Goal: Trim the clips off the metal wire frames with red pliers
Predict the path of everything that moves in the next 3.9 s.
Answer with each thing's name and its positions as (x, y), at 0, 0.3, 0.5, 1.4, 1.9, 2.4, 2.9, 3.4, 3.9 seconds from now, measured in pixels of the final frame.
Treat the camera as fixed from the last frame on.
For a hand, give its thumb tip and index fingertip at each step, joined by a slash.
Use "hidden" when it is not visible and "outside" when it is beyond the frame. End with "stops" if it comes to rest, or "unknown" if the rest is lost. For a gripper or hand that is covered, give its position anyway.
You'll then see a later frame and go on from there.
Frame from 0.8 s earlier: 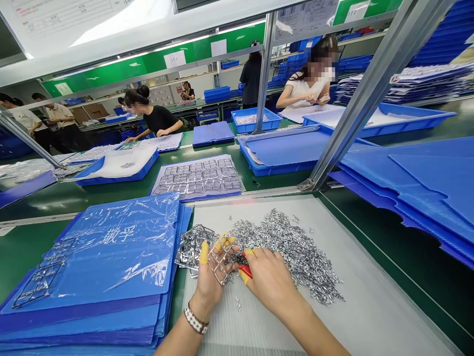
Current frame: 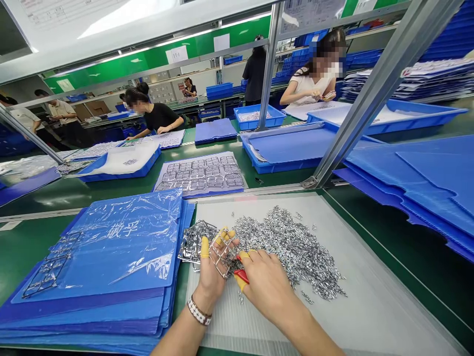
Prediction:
red pliers: (239, 273) (237, 272) (245, 271) (227, 297) (238, 262) (239, 264) (246, 254) (251, 261) (248, 264)
metal wire frame: (224, 253) (224, 254) (223, 254) (227, 251) (226, 258) (226, 260) (228, 262) (226, 260) (226, 257)
left hand: (206, 235)/(227, 230) (207, 235)/(226, 230) (205, 236)/(224, 230) (212, 233)/(230, 227) (214, 237)/(230, 228) (216, 238)/(231, 228) (216, 237)/(237, 234) (211, 235)/(233, 231) (211, 236)/(231, 231)
right hand: (243, 271)/(242, 264) (245, 273)/(239, 263) (249, 272)/(245, 264) (232, 291)/(219, 280) (236, 262)/(239, 255) (241, 264)/(241, 258) (246, 255)/(250, 250) (252, 262)/(255, 258) (250, 263)/(254, 261)

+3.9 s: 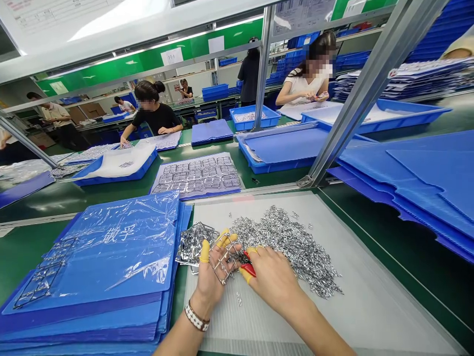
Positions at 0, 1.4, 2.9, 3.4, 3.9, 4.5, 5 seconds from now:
red pliers: (246, 265) (243, 274) hidden hidden hidden (237, 267) (236, 268)
metal wire frame: (58, 255) (58, 255) hidden hidden (195, 245) (223, 254) (223, 254)
left hand: (208, 238)/(228, 233) (206, 239)/(224, 231) (94, 237)/(85, 227) (80, 232)/(62, 225) (184, 230)/(202, 220) (217, 235)/(232, 232) (216, 237)/(231, 233)

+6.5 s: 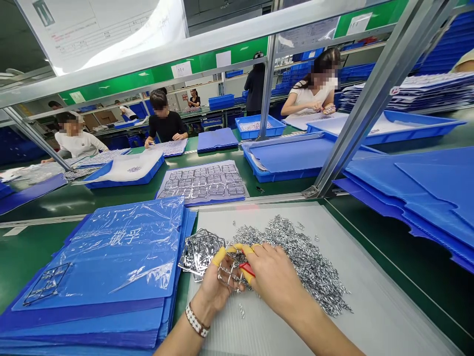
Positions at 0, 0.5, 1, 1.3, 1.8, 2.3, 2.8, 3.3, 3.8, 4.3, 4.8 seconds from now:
red pliers: (246, 266) (256, 273) (251, 272) (253, 276) (249, 286) (250, 287) (264, 262) (236, 299) (236, 275) stops
metal wire frame: (232, 270) (230, 268) (231, 269) (230, 269) (229, 264) (229, 268) (240, 266) (221, 263) (222, 265) stops
left hand: (223, 247)/(239, 250) (221, 244)/(239, 243) (223, 246)/(241, 245) (223, 246)/(241, 245) (220, 243)/(237, 242) (221, 244)/(237, 243) (247, 279)/(232, 240) (204, 241)/(223, 233) (205, 245)/(225, 236) stops
right hand: (254, 266)/(242, 248) (261, 272)/(256, 259) (259, 268)/(254, 263) (259, 273)/(255, 260) (253, 284)/(249, 270) (259, 287)/(251, 276) (256, 261)/(250, 248) (239, 290)/(226, 277) (235, 275)/(231, 260) stops

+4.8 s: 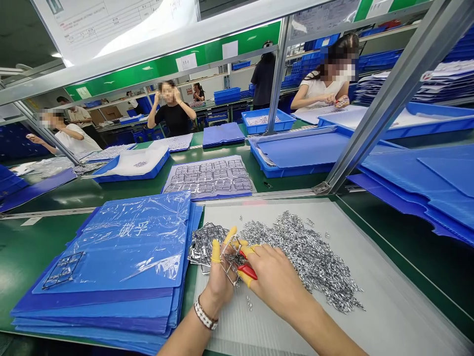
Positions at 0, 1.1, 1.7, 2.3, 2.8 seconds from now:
red pliers: (246, 266) (257, 261) (253, 259) (262, 268) (256, 269)
right hand: (246, 267)/(243, 256) (259, 261)/(255, 251) (258, 259)/(255, 251) (263, 265)/(263, 259) (260, 267)/(260, 264)

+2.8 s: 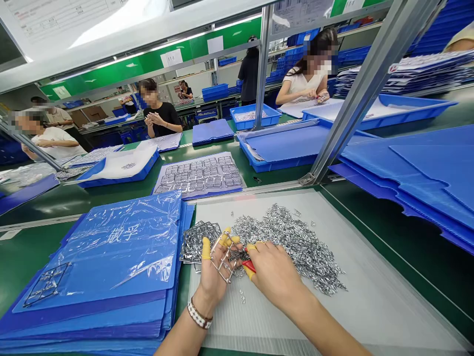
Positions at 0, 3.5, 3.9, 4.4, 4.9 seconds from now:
red pliers: (247, 263) hidden (247, 281) (246, 280) (247, 263)
metal wire frame: (47, 284) (221, 260) (233, 262) (234, 263) (234, 268)
left hand: (206, 236)/(229, 231) (202, 233)/(222, 223) (223, 235)/(241, 231) (224, 236)/(241, 233) (226, 236)/(245, 234)

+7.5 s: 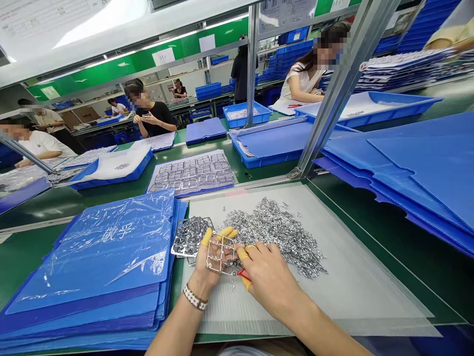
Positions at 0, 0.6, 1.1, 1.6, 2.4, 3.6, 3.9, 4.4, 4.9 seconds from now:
red pliers: (242, 273) (239, 271) (247, 245) (237, 259) (231, 255) (238, 246) (241, 249) (243, 255) (244, 255)
left hand: (213, 228)/(231, 227) (213, 228)/(232, 228) (243, 262)/(227, 226) unknown
right hand: (243, 269)/(239, 251) (246, 266)/(239, 253) (237, 247)/(237, 247) (235, 252)/(226, 241) (230, 257)/(229, 248) (238, 247)/(236, 236) (243, 248)/(244, 243) (245, 253)/(246, 249) (247, 253)/(246, 248)

